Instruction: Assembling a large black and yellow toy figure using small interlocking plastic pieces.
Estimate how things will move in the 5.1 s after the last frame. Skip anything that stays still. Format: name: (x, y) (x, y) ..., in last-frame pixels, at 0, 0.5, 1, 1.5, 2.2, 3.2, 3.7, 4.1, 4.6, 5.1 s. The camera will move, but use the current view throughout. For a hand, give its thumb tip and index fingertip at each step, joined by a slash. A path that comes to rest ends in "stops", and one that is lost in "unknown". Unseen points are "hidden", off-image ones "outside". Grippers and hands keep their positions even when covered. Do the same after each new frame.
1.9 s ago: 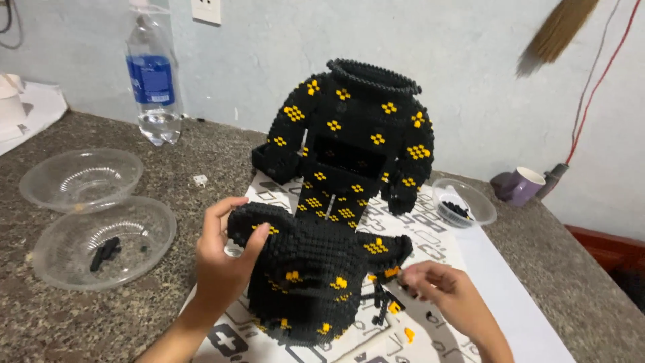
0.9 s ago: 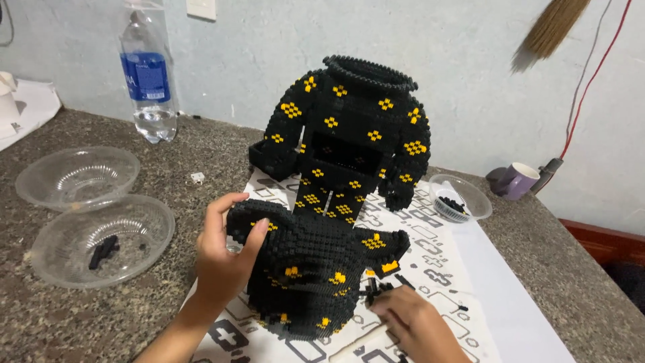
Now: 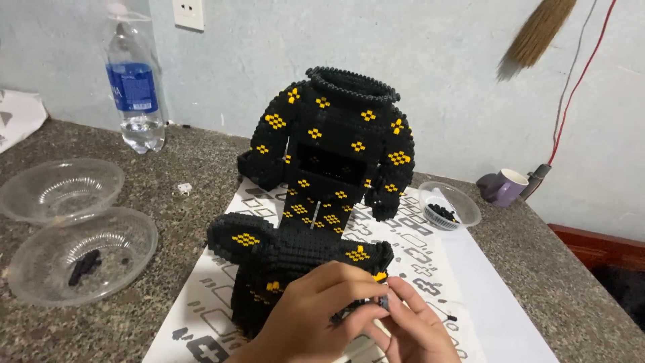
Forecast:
black and yellow brick bear head: (287, 274) (286, 279) (288, 273) (293, 265) (304, 255) (305, 252) (306, 251) (311, 248) (331, 231) (329, 235)
small black brick strip: (357, 307) (381, 252) hidden hidden hidden hidden hidden hidden hidden hidden
left hand: (382, 302)/(383, 292) (374, 251)/(383, 247) (384, 243)/(387, 243) (383, 245)/(389, 239) (388, 231)/(385, 241) (388, 229)/(385, 239) (389, 230)/(385, 241) (392, 229)/(390, 237) (398, 252)/(413, 251) (399, 254)/(410, 250)
right hand: (391, 300)/(387, 280) (381, 271)/(384, 240) (381, 275)/(388, 247) (379, 273)/(389, 247) (379, 272)/(388, 245) (378, 272)/(388, 246) (379, 273)/(389, 247) (383, 269)/(389, 242) (405, 274)/(430, 257) (409, 273)/(431, 262)

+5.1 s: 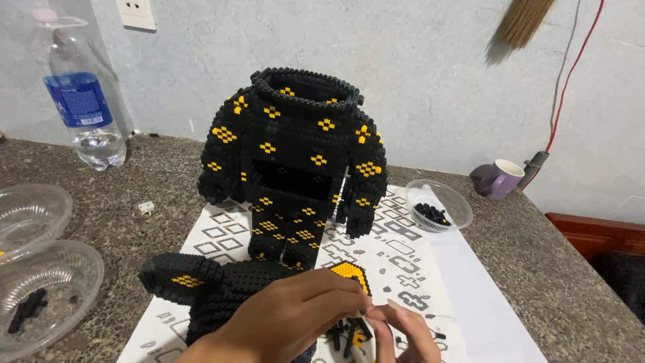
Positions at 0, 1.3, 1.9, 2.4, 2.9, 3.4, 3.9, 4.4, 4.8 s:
left hand: (349, 313)/(365, 304) (354, 318)/(365, 305) (345, 275)/(342, 284) (341, 272)/(342, 280) (341, 275)/(340, 282) (345, 273)/(340, 284) (346, 275)/(343, 281) (347, 279)/(344, 283) (350, 280)/(340, 287)
right hand: (376, 316)/(398, 306) (370, 322)/(399, 309) (369, 289)/(368, 272) (348, 306)/(359, 274) stops

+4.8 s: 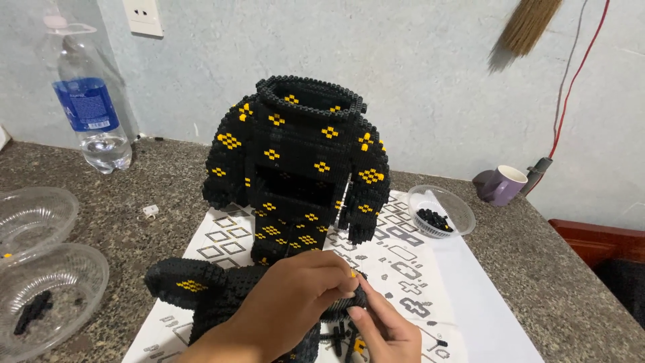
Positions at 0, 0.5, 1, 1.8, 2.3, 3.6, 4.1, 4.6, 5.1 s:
black and yellow brick bear head: (250, 313) (255, 321) (257, 325) (259, 339) (256, 357) (237, 350) (236, 354) (258, 332) (250, 338)
left hand: (353, 286)/(344, 294) (339, 291)/(344, 295) (345, 297)/(348, 301) (337, 297)/(335, 303) (321, 319)/(336, 302) (189, 306)/(187, 279) (182, 308)/(191, 287) (206, 288)/(172, 325) (185, 296)/(205, 308)
right hand: (349, 309)/(359, 278) (350, 309)/(359, 279) (353, 311)/(359, 280) (343, 316)/(350, 286) (347, 316)/(353, 286) (349, 286)/(339, 280) (337, 310)/(331, 273) (331, 305)/(332, 320) (319, 320)/(329, 313)

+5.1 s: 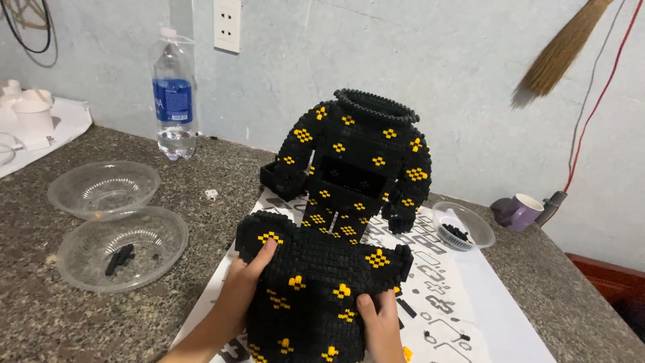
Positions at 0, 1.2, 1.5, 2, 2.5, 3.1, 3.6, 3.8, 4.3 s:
black and yellow brick bear head: (307, 294) (317, 293) (316, 293) (309, 297) (299, 279) (304, 291) (309, 298) (311, 302) (316, 303)
left hand: (274, 241)/(282, 258) (288, 261)/(292, 265) (297, 287)/(297, 273) (294, 290)/(290, 268) (272, 264)/(246, 274) (285, 279)/(284, 274) (291, 299)/(285, 275) (293, 305)/(288, 269) (298, 309)/(289, 266)
right hand: (362, 293)/(366, 293) (372, 278)/(371, 285) (372, 280)/(370, 266) (397, 277)/(379, 256) (391, 282)/(390, 280) (380, 276)/(386, 260) (417, 261)/(388, 241) (422, 253)/(383, 251) (414, 252)/(391, 252)

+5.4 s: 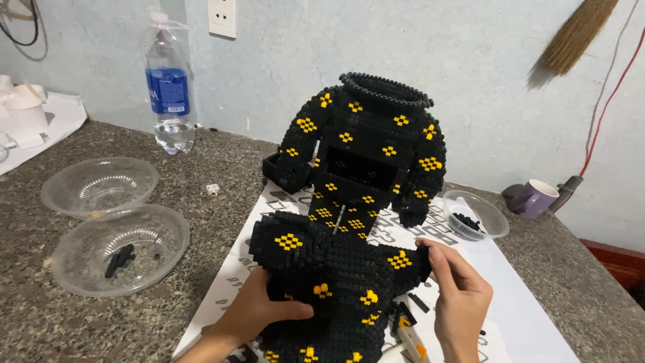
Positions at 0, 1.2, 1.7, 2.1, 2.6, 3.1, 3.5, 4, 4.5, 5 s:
black and yellow brick bear head: (328, 300) (327, 304) (309, 295) (307, 294) (334, 300) (334, 300) (334, 300) (334, 300) (328, 300) (337, 300)
thin black brick strip: hidden (423, 301) (425, 299) (428, 297) (430, 295) (455, 303) (457, 307) (439, 297) hidden hidden
left hand: (311, 304)/(302, 262) (312, 313)/(309, 272) (287, 307)/(286, 255) (261, 294)/(258, 265) (333, 264)/(331, 245) (440, 272)/(448, 274) (455, 277)/(462, 287) (424, 231)/(428, 229) (417, 272)/(424, 264) (424, 274)/(429, 272)
right hand: (434, 250)/(424, 244) (440, 252)/(426, 246) (434, 308)/(422, 303) (386, 300)/(396, 302) (443, 286)/(440, 269) (457, 296)/(464, 271) (454, 295)/(461, 278) (442, 289)/(439, 284) (409, 291)/(412, 261) (412, 290)/(412, 262)

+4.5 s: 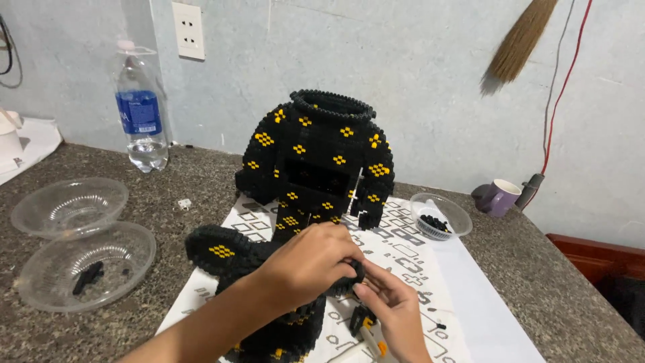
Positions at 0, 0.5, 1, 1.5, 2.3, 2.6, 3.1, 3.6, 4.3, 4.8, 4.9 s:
black and yellow brick bear head: (270, 297) (278, 296) (277, 300) (274, 300) (270, 300) (266, 300) (258, 288) (261, 289) (264, 292) (268, 292) (269, 290)
left hand: (353, 267)/(362, 260) (359, 268)/(366, 266) (357, 267)/(358, 271) (358, 263)/(366, 265) (355, 260)/(363, 262) (215, 233)/(208, 212) (229, 228)/(228, 223) (233, 246)/(220, 224) (252, 307)/(210, 292) (242, 295)/(208, 276) (236, 294)/(207, 274)
right hand: (356, 287)/(362, 259) (357, 285)/(360, 260) (357, 286)/(360, 259) (356, 284)/(358, 259) (357, 285)/(360, 260) (356, 285)/(361, 260) (359, 251)/(363, 227) (365, 256)/(364, 239) (387, 268)/(387, 254) (380, 265)/(382, 252) (380, 268)/(383, 253)

